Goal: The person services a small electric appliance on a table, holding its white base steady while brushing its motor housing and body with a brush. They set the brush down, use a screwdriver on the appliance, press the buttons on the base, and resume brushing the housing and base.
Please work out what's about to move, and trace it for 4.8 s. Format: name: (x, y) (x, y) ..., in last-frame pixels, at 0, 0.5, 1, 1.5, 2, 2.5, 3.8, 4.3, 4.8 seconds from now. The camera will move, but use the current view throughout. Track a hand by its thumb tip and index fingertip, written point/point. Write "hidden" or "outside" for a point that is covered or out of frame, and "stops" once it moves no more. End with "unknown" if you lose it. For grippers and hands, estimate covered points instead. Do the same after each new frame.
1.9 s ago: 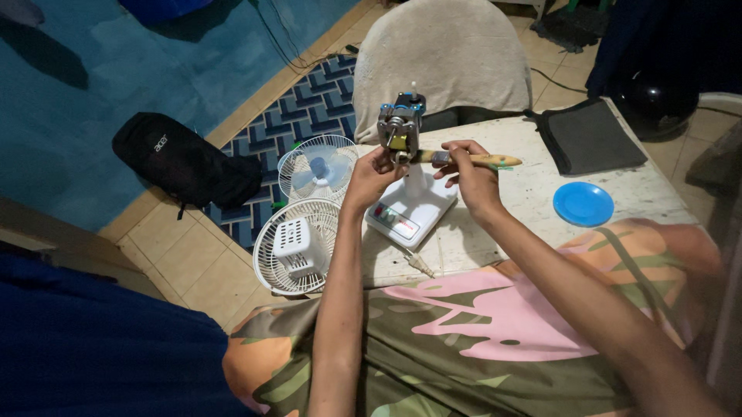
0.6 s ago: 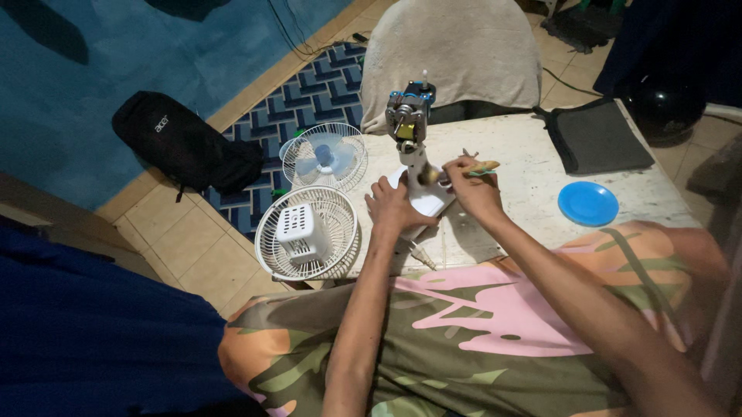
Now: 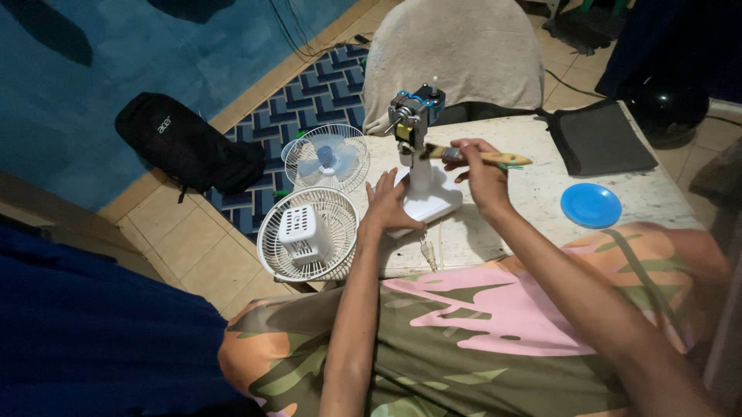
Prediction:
wooden-handled paintbrush: (473, 156) (467, 169) (470, 163) (433, 214) (440, 203) (450, 185) (470, 168) (474, 152) (474, 158)
left hand: (424, 232)/(413, 173) (431, 209)/(409, 182) (426, 203)/(410, 181) (416, 201)/(410, 175) stops
right hand: (466, 144)/(453, 146) (460, 162)/(452, 169) (459, 152)/(454, 147) (423, 211)/(423, 201) (427, 191)/(427, 178) (435, 182)/(432, 174) (459, 157)/(457, 166) (470, 140)/(456, 143) (461, 151)/(451, 156)

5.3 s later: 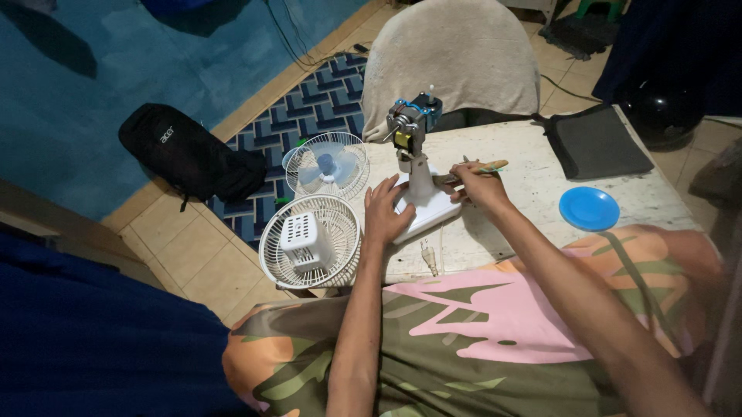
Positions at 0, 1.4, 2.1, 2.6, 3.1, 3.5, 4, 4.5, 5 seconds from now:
wooden-handled paintbrush: (470, 173) (462, 164) (464, 163) (460, 161) (459, 168) (476, 163) (463, 176) (458, 170) (465, 173)
right hand: (456, 167)/(452, 172) (453, 162)/(444, 158) (460, 162)/(462, 161) (455, 158)/(454, 161) (451, 164)/(451, 166) (470, 155)/(472, 164) (454, 171)/(459, 176) (449, 164)/(449, 167) (460, 165)/(459, 175)

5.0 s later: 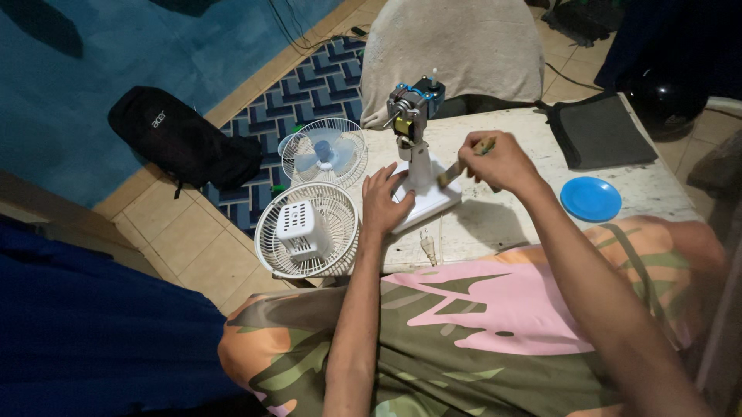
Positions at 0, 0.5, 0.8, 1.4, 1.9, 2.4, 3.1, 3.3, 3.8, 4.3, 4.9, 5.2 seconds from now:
wooden-handled paintbrush: (466, 162) (454, 167) (462, 165) (458, 168) (452, 174) (461, 169) (456, 172) (441, 185) (454, 173) (470, 162) (465, 163) (457, 174)
left hand: (413, 195)/(407, 172) (388, 182)/(388, 159) (407, 192)/(393, 165) (422, 221)/(399, 168) (438, 211)/(406, 167) (402, 183)/(389, 165) (399, 183)/(388, 171) (399, 183)/(388, 171) (399, 183)/(389, 171) (399, 183)/(388, 172) (400, 183)/(389, 171) (393, 181)/(388, 171)
right hand: (461, 154)/(460, 163) (449, 163)/(447, 169) (461, 166)/(461, 164) (453, 164)/(453, 172) (449, 172)/(450, 172) (448, 172)/(452, 169) (441, 173)/(448, 173) (435, 178)/(441, 184) (440, 177)/(445, 177) (465, 157)/(470, 156) (456, 162)/(462, 161) (448, 174)/(450, 169)

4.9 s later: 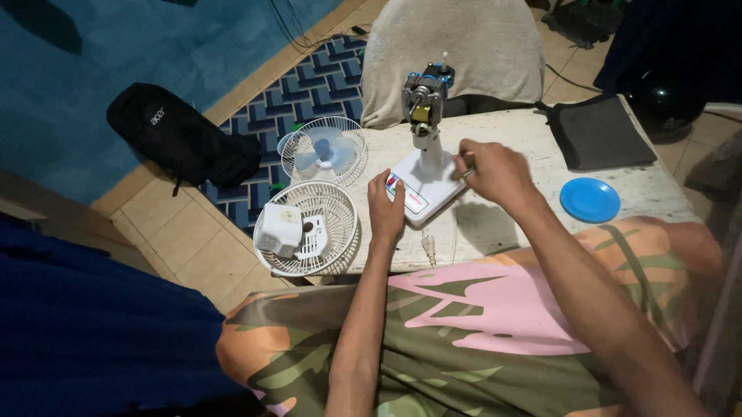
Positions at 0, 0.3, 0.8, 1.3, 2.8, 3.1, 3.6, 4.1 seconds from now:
wooden-handled paintbrush: (465, 163) (457, 174) (463, 167) (437, 193) (454, 174) (469, 161) (449, 182) (474, 148)
white fan body with exposed motor: (429, 147) (428, 148) (429, 146) (429, 148) (423, 149) (424, 150) (423, 150) (413, 146)
left hand: (399, 183)/(388, 170) (392, 181)/(388, 171) (381, 184)/(382, 172) (383, 184)/(385, 174) (426, 157)/(414, 125) (427, 154)/(427, 133) (431, 151)/(429, 132) (422, 147)/(412, 133)
right hand: (456, 161)/(462, 161) (448, 174)/(450, 169) (455, 165)/(460, 163) (430, 186)/(437, 193) (445, 168)/(451, 175) (463, 156)/(471, 157) (441, 175)/(448, 183) (465, 141)/(474, 145)

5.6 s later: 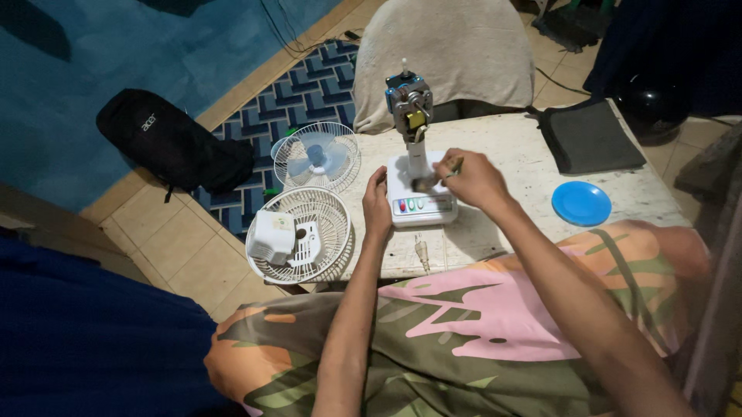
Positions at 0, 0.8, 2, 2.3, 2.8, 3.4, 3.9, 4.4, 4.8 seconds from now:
wooden-handled paintbrush: (438, 175) (439, 175) (457, 169) (434, 180) (436, 174) (364, 162) (362, 145) (368, 161) (363, 150)
left hand: (381, 180)/(385, 164) (383, 180)/(388, 167) (383, 182)/(387, 170) (388, 183)/(388, 169) (427, 191)/(425, 170) (371, 164)/(372, 151) (369, 161)/(373, 153) (379, 173)/(380, 166) (378, 156)/(377, 146)
right hand: (438, 167)/(442, 173) (438, 166)/(442, 171) (448, 168)/(454, 165) (428, 174)/(434, 180) (427, 180)/(429, 170) (427, 171)/(433, 164) (424, 170)/(429, 168) (424, 173)/(430, 169) (429, 203)/(440, 173)

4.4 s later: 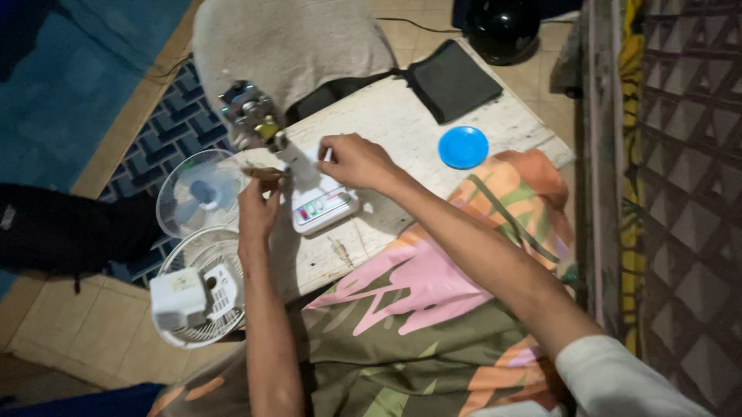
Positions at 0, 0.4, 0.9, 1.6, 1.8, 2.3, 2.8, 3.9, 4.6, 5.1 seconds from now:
wooden-handled paintbrush: (265, 174) (255, 166) (275, 169) (258, 169) (272, 170) (261, 172) (268, 165) (277, 165) (282, 165) (293, 170)
white fan body with exposed motor: (290, 158) (301, 154) (307, 150) stops
left hand: (283, 182)/(281, 174) (272, 166)/(267, 156) (291, 174)/(289, 167) (272, 163)/(268, 159) (276, 168)/(270, 163) (273, 161)/(270, 168) (280, 162)/(275, 169) (288, 165)/(280, 166) (291, 176)/(280, 169) (299, 171)/(291, 167)
right hand: (321, 168)/(326, 161) (342, 192)/(341, 160) (354, 200)/(345, 163) (354, 201)/(347, 167) (353, 201)/(345, 165) (351, 202)/(347, 168) (352, 201)/(350, 171) (352, 201)/(352, 174) (352, 200)/(349, 169) (354, 200)/(355, 174)

